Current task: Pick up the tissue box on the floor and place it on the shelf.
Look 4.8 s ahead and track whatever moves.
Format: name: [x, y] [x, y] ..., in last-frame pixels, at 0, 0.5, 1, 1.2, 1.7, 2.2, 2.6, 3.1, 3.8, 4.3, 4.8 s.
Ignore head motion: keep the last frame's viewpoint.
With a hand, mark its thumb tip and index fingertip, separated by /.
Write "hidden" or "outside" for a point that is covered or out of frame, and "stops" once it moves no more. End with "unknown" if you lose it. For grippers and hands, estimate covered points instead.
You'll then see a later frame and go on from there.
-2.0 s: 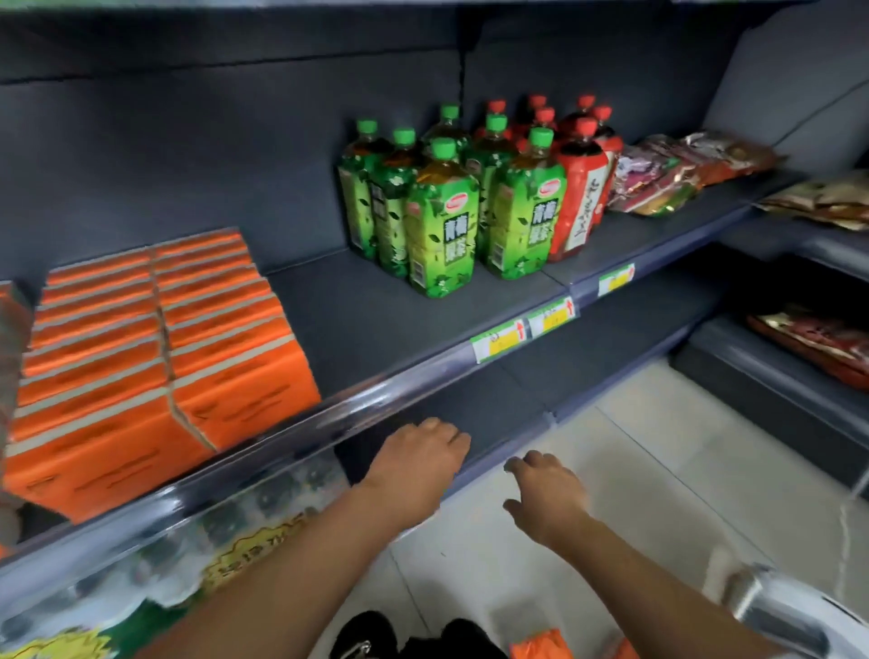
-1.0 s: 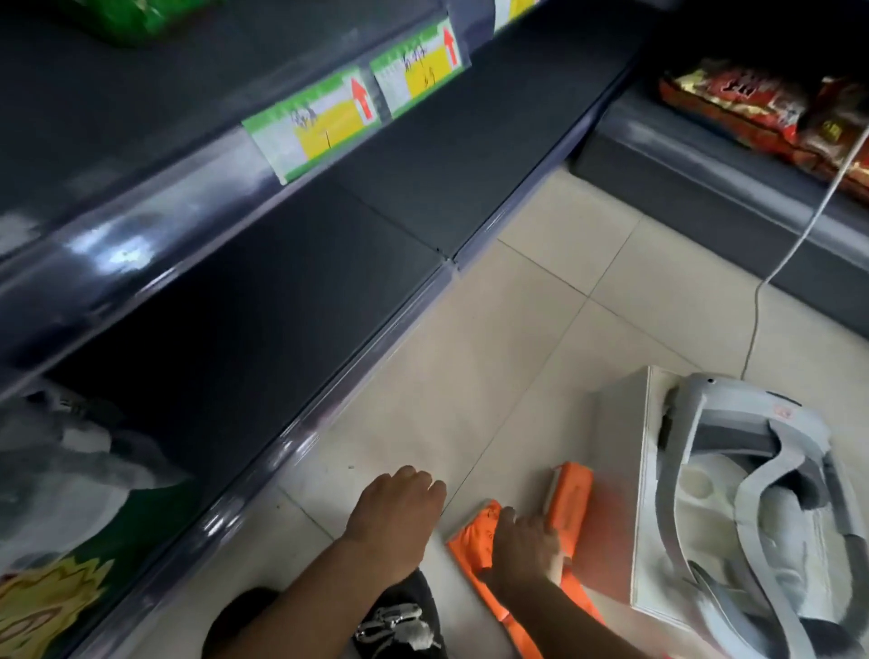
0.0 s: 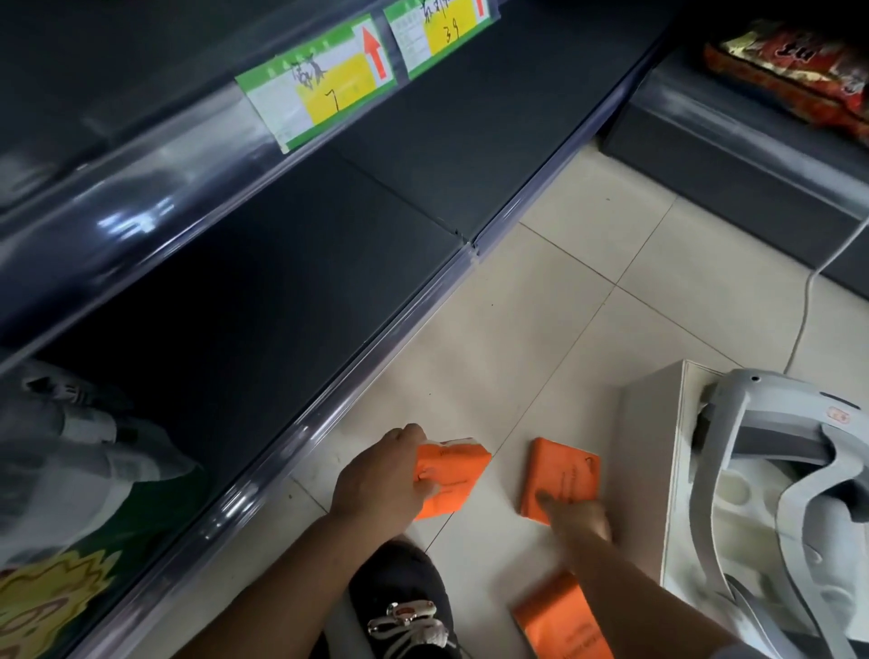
orange tissue pack: [448, 477] [444, 452] [227, 533] hidden hidden outside outside outside outside stops
orange tissue pack: [561, 480] [502, 415] [531, 244] hidden hidden outside hidden outside outside outside outside
left hand: [434, 471]/[424, 441] [410, 444]/[417, 408] [249, 426]/[237, 341] unknown
right hand: [534, 496]/[570, 513] [494, 446]/[516, 426] [491, 315]/[542, 228] unknown

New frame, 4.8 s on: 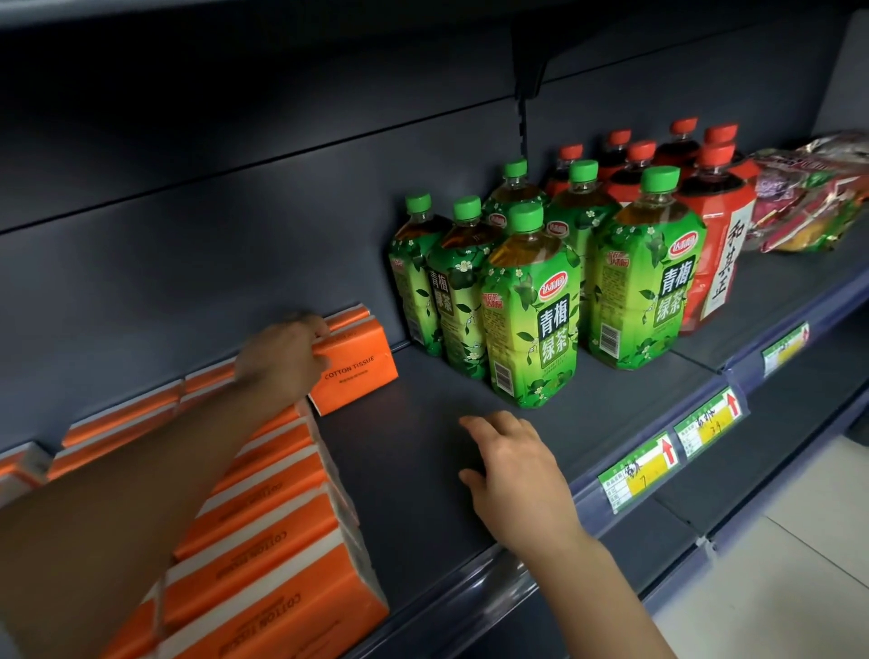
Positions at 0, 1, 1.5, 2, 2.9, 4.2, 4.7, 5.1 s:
orange tissue pack: [352, 367] [342, 345] stops
orange tissue pack: hidden hidden outside outside outside outside [534, 585] [351, 391]
orange tissue pack: hidden hidden hidden hidden outside outside outside [512, 543]
left hand: [325, 355]/[326, 328] [546, 472]/[543, 425] outside outside outside outside/[677, 609] [484, 511]/[468, 449] [342, 390]/[323, 333]
right hand: [458, 463]/[456, 402] [614, 557]/[605, 495] outside outside outside outside outside/[799, 601] [537, 478]/[569, 430]

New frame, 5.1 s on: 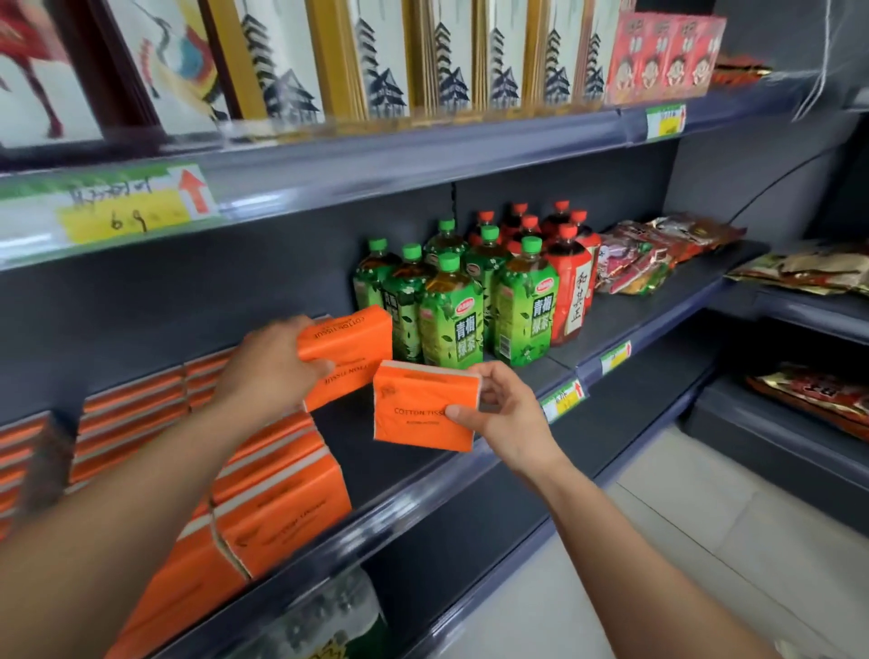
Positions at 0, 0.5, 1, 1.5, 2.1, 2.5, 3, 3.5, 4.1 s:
orange tissue pack: [345, 355] [340, 354] [333, 371] [329, 373] [330, 352] stops
orange tissue pack: [426, 406] [390, 406] [385, 410] [385, 413] [381, 419] [365, 388] [344, 386] stops
left hand: [331, 361]/[318, 327] [323, 355]/[309, 326] [307, 370]/[297, 348] [303, 371]/[291, 350] [373, 437]/[378, 397] [349, 398]/[346, 366] [331, 388]/[317, 360] [326, 387]/[312, 353] [435, 439]/[431, 413]
right hand: [446, 411]/[464, 384] [407, 411]/[418, 380] [400, 413]/[410, 382] [400, 417]/[408, 386] [398, 417]/[404, 380] [414, 462]/[425, 427] [431, 504]/[431, 462] [431, 498]/[431, 457] [480, 528]/[480, 460]

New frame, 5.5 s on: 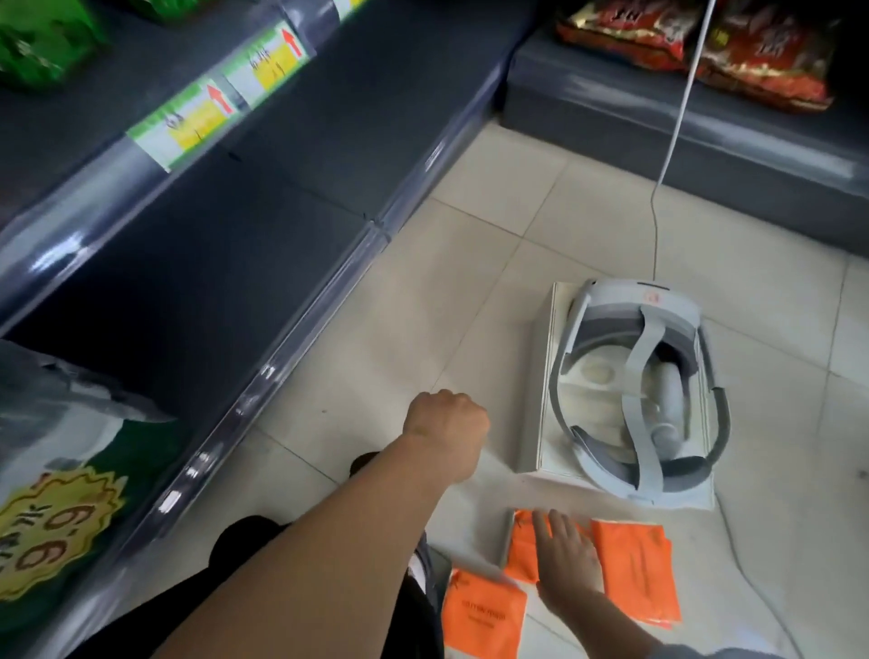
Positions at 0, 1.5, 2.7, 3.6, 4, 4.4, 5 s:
orange tissue pack: hidden [482, 467] outside outside outside hidden outside
orange tissue pack: [634, 568] [582, 540] outside outside outside hidden hidden
left hand: [451, 432]/[464, 422] [450, 444]/[460, 431] outside outside outside outside outside

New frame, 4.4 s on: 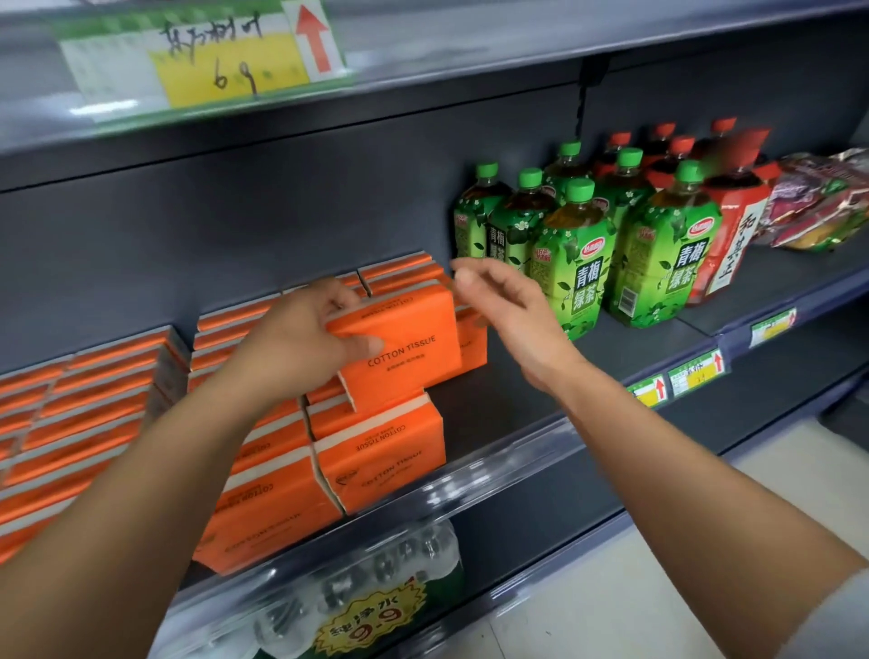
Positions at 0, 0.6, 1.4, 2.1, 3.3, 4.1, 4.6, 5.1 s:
orange tissue pack: [396, 347] [492, 364] [457, 360] [445, 346] stops
left hand: [387, 341]/[369, 314] [414, 441]/[392, 356] [412, 440]/[393, 357] [657, 566]/[628, 501] outside outside outside outside
right hand: [448, 290]/[449, 266] [521, 359]/[522, 322] [486, 358]/[503, 301] [689, 619]/[686, 562] outside outside outside outside

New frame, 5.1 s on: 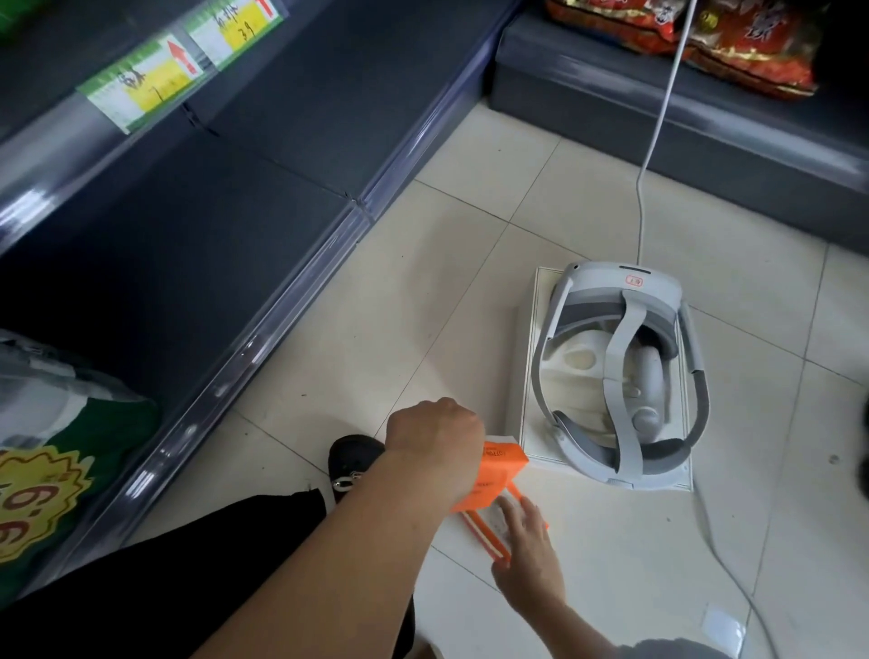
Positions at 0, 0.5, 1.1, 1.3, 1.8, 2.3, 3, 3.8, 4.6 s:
orange tissue pack: [492, 472] [486, 468] [477, 446] [479, 442] [474, 413] [231, 235] outside outside outside
orange tissue pack: [500, 523] [489, 516] [486, 496] [478, 496] [461, 469] [327, 316] outside outside outside
left hand: [447, 447]/[458, 426] [440, 446]/[452, 421] [426, 430]/[439, 405] [426, 426]/[439, 400] [419, 400]/[429, 372] [153, 231]/[167, 170] outside outside outside
right hand: [511, 565]/[500, 499] [488, 556]/[488, 487] [500, 492]/[509, 475] [463, 486]/[513, 472] [458, 471]/[476, 446] [357, 318]/[383, 289] outside outside outside

